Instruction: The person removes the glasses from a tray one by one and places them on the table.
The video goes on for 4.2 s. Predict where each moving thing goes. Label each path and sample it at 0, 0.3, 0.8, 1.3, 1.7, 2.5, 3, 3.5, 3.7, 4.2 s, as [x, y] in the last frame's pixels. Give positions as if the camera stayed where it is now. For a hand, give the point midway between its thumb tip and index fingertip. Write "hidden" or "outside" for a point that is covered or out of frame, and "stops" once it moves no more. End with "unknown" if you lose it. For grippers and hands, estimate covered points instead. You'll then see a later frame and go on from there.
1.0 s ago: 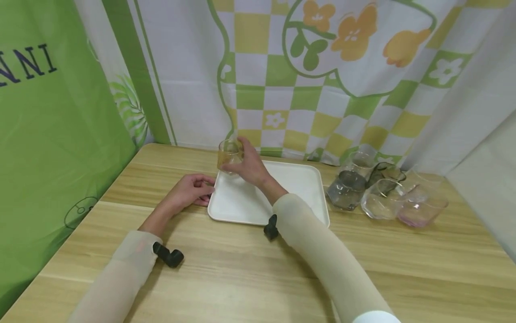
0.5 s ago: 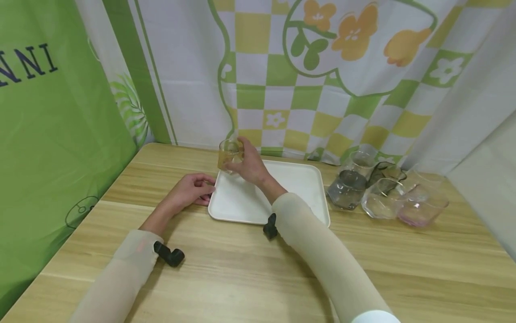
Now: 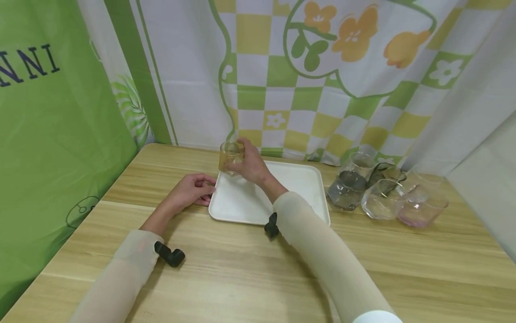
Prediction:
amber-tinted drinking glass: [231, 158] [233, 158] [237, 159] [256, 163] [284, 170] [357, 194] [390, 215] [397, 223] [392, 224] [380, 224]
right hand: [235, 154] [237, 154] [240, 153] [259, 157] [287, 165] [358, 190] [392, 209] [395, 219] [391, 219] [383, 220]

